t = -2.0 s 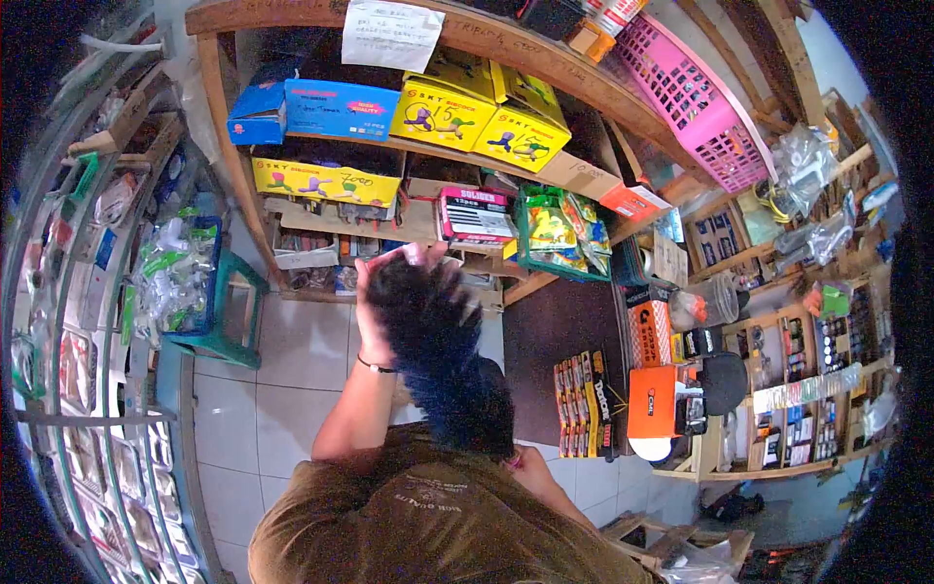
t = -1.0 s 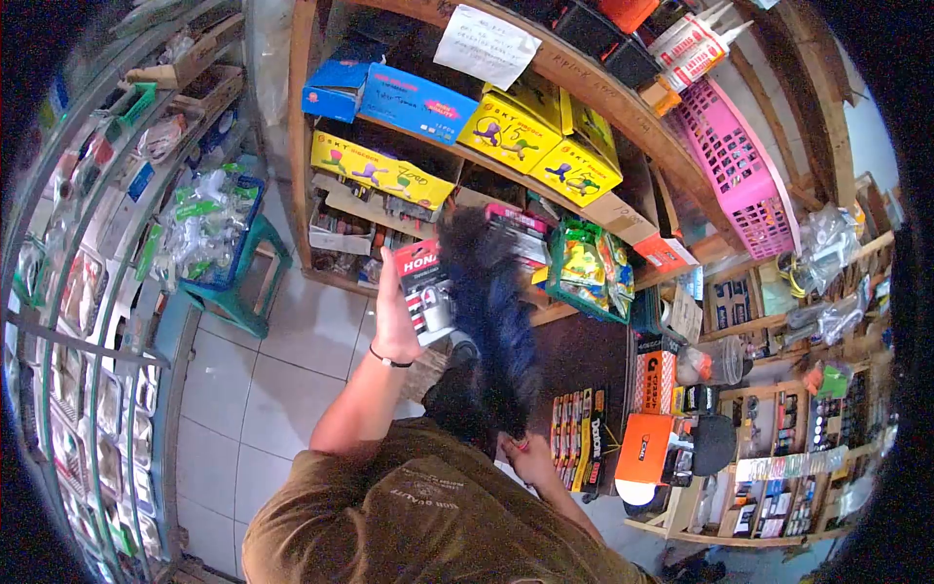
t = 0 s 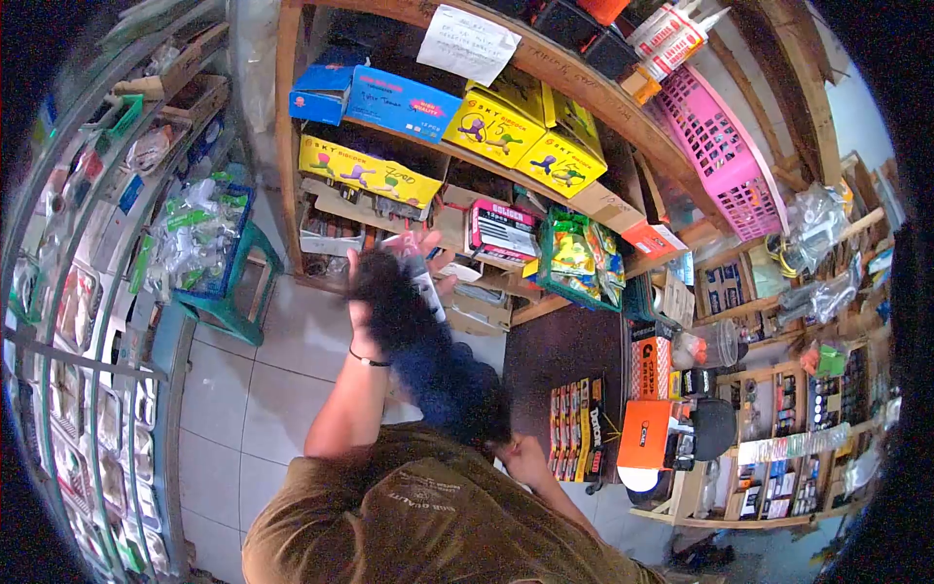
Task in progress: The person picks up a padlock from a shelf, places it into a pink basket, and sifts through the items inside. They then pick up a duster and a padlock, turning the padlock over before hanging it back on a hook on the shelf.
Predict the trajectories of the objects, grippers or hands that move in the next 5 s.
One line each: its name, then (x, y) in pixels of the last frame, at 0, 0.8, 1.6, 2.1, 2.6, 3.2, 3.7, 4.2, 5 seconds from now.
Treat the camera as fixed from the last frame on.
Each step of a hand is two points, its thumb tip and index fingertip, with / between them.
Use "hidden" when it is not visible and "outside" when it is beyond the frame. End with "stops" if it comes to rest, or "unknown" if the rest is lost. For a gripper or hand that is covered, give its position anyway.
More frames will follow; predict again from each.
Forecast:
black-blue feather duster with pink handle: (430, 358) (449, 359) (525, 323) (661, 319) (514, 325) (502, 325) (471, 392) (522, 373) (615, 405)
HONA padlock in red-and-white blister pack: (419, 280) hidden (446, 290) (438, 413) (439, 429) (454, 350) (468, 274) (534, 238) (598, 375)
left hand: (347, 248)/(415, 231) (372, 249)/(436, 239) (413, 252)/(459, 251) (453, 397)/(457, 372) (459, 418)/(456, 401) (459, 422)/(449, 414) (474, 294)/(495, 300) (535, 262)/(569, 275) (597, 342)/(620, 334)
right hand: (492, 451)/(501, 450) (503, 458)/(512, 459) (529, 433)/(522, 437) (641, 383)/(611, 386) (521, 363)/(511, 382) (509, 378)/(500, 395) (501, 506)/(494, 503) (530, 419)/(511, 403) (614, 436)/(597, 428)

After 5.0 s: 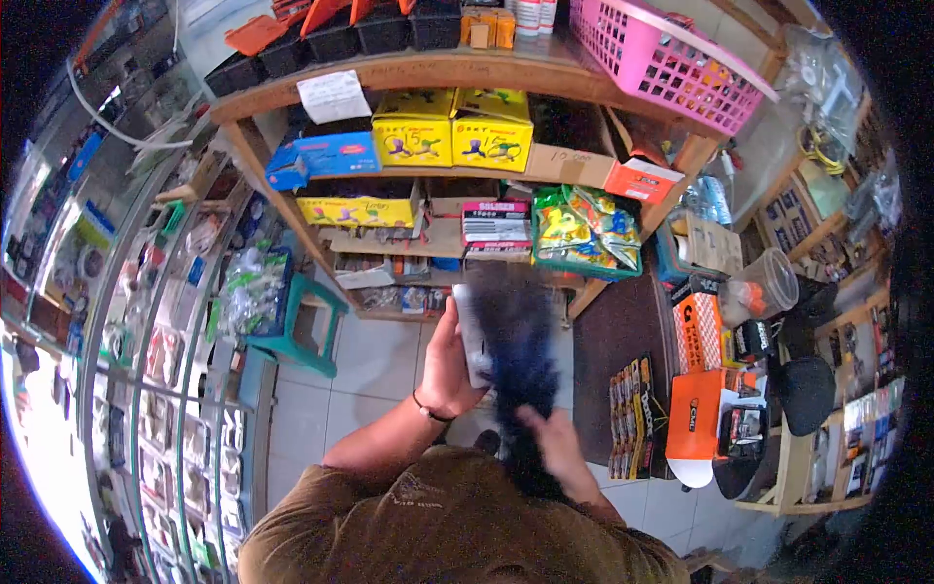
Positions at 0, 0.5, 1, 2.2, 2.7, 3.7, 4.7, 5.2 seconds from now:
black-blue feather duster with pink handle: (522, 372) (572, 377) (550, 376) (525, 403) (563, 394) (588, 397) (523, 407) (550, 406)
HONA padlock in red-and-white blister pack: (471, 336) (504, 333) (494, 318) (542, 334) (516, 347) (530, 351) (556, 350) (520, 355)
left hand: (451, 300)/(503, 287) (466, 296)/(518, 285) (465, 284)/(525, 275) (498, 310)/(553, 301) (500, 307)/(558, 301) (499, 313)/(559, 306) (510, 318)/(574, 315) (506, 316)/(567, 308)
right hand: (517, 410)/(506, 401) (554, 400)/(541, 384) (543, 415)/(530, 394) (546, 429)/(531, 413) (551, 429)/(539, 409) (576, 422)/(560, 416) (540, 442)/(533, 413) (546, 438)/(532, 418)

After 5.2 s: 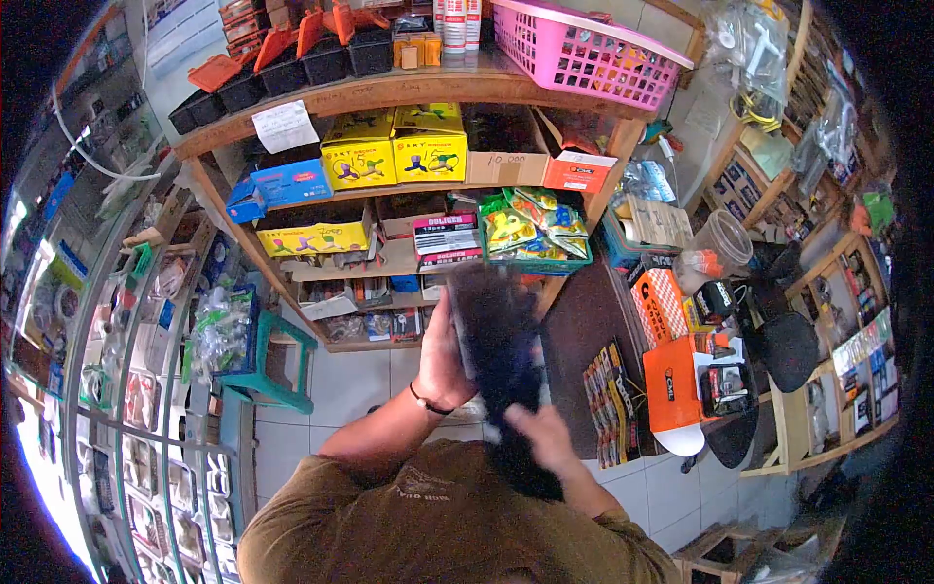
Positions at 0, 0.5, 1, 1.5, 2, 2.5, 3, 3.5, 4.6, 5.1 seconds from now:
black-blue feather duster with pink handle: (508, 375) (548, 367) (556, 369) (536, 376) (487, 387) (479, 391) (534, 374) (555, 373) (565, 374) (537, 382)
HONA padlock in red-and-white blister pack: (467, 324) (479, 325) (481, 322) (471, 323) (502, 312) (501, 315) (475, 330) (487, 330) (494, 338) (470, 339)
left hand: (447, 288)/(505, 275) (448, 285)/(500, 270) (448, 286)/(502, 269) (448, 290)/(508, 277) (449, 289)/(507, 276) (453, 292)/(507, 278) (454, 300)/(512, 286) (450, 294)/(502, 280) (458, 300)/(516, 289) (442, 306)/(498, 293)
right hand: (510, 406)/(494, 392) (524, 401)/(517, 388) (527, 400)/(516, 386) (538, 403)/(518, 394) (527, 404)/(515, 391) (511, 414)/(498, 403) (523, 412)/(510, 402) (525, 415)/(511, 401) (538, 406)/(525, 399) (541, 407)/(525, 402)

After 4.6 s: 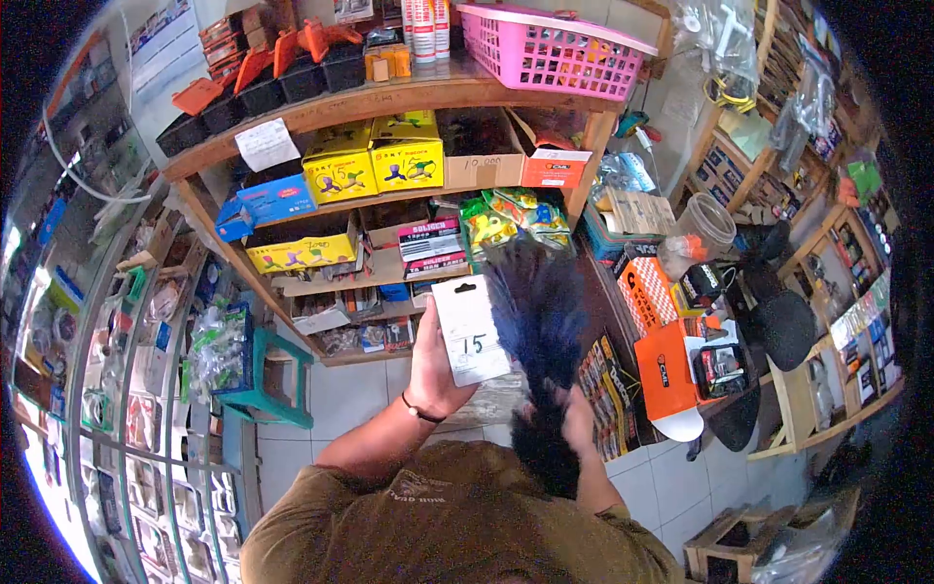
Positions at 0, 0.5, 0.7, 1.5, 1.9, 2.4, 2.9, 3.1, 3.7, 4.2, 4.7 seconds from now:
black-blue feather duster with pink handle: (547, 362) (521, 372) (505, 379) (466, 384) (471, 348) (344, 305) (341, 270) (349, 259) (385, 252) (346, 253) (329, 271)
HONA padlock in red-and-white blister pack: (471, 330) (449, 333) (444, 332) (481, 320) (413, 301) (341, 233) (295, 229) (302, 229) (325, 219) (293, 219) (314, 208)
left hand: (433, 295)/(489, 281) (420, 302)/(473, 287) (421, 300)/(478, 285) (434, 302)/(482, 290) (394, 267)/(447, 257) (303, 223)/(352, 212) (289, 209)/(320, 196) (289, 211)/(323, 200) (305, 206)/(338, 190) (284, 202)/(312, 188) (284, 204)/(316, 191)
right hand: (522, 396)/(510, 391) (525, 396)/(511, 393) (521, 403)/(505, 396) (492, 407)/(475, 410) (473, 370)/(458, 376) (363, 323)/(360, 334) (326, 296)/(325, 312) (341, 278)/(338, 291) (359, 280)/(369, 297) (342, 269)/(340, 278) (336, 286)/(338, 302)

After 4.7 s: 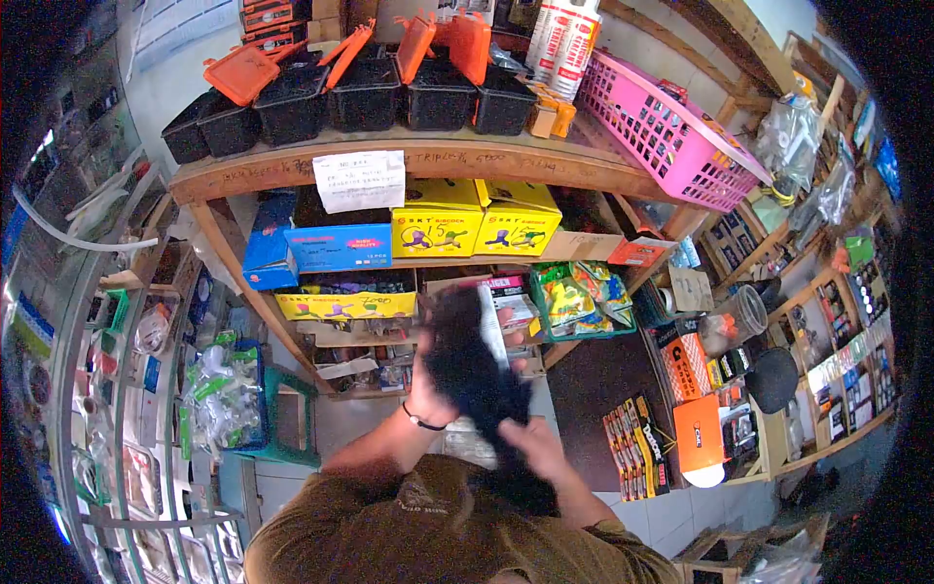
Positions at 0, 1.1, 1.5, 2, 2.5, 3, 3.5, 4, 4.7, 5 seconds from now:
black-blue feather duster with pink handle: (482, 391) (499, 386) (453, 405) (481, 390) (498, 384) (500, 375) (455, 394) (514, 327) (484, 240) (484, 240)
HONA padlock in red-and-white blister pack: (490, 326) (436, 357) (458, 345) (423, 357) (434, 353) (436, 346) (419, 330) (403, 315) (375, 387) (432, 385)
left hand: (438, 309)/(485, 295) (401, 330)/(450, 313) (397, 334)/(441, 316) (390, 332)/(438, 317) (391, 328)/(438, 312) (386, 321)/(436, 304) (420, 324)/(451, 317) (364, 293)/(409, 286) (343, 386)/(375, 364) (432, 389)/(420, 356)
right hand: (507, 418)/(494, 428) (501, 413)/(480, 424) (468, 429)/(457, 441) (475, 421)/(466, 426) (479, 421)/(470, 422) (492, 400)/(476, 414) (472, 406)/(457, 405) (528, 423)/(518, 421) (437, 318)/(445, 287) (452, 451)/(446, 382)

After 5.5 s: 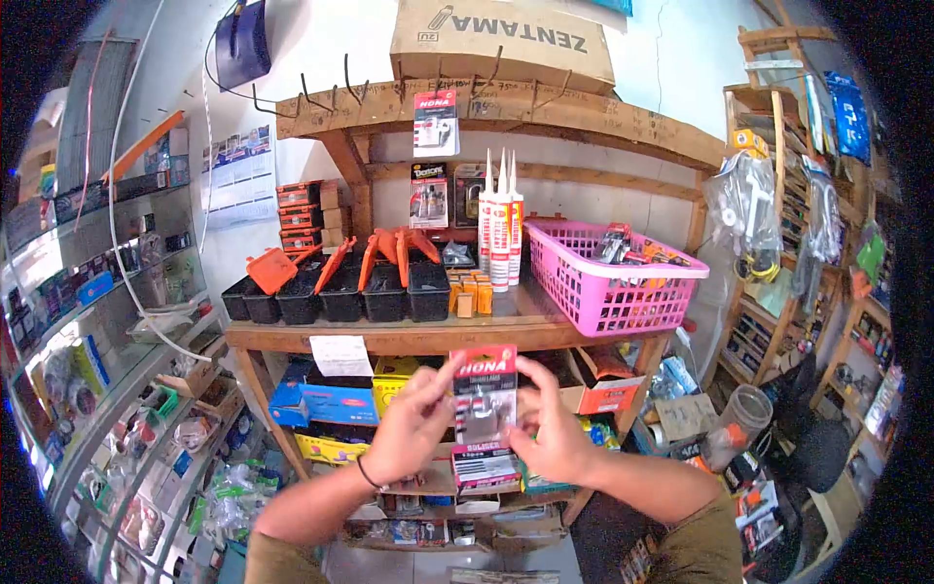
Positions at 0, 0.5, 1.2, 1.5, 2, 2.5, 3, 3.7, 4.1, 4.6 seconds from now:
HONA padlock in red-and-white blister pack: (485, 397) (502, 211) (443, 88) (438, 99) (431, 119) (435, 123) stops
left hand: (451, 405)/(459, 354) (474, 207)/(484, 157) (420, 81)/(429, 57) (419, 87)/(433, 71) (413, 119)/(422, 98) (413, 130)/(417, 109) (443, 545)/(442, 544) outside (422, 547)/(426, 551) (516, 487)/(506, 490)
right hand: (508, 431)/(520, 363) (530, 280)/(536, 175) (463, 125)/(463, 67) (458, 130)/(460, 88) (450, 153)/(449, 102) (458, 178)/(466, 122) (560, 549)/(560, 551) outside (575, 581)/outside (702, 278)/(702, 273)

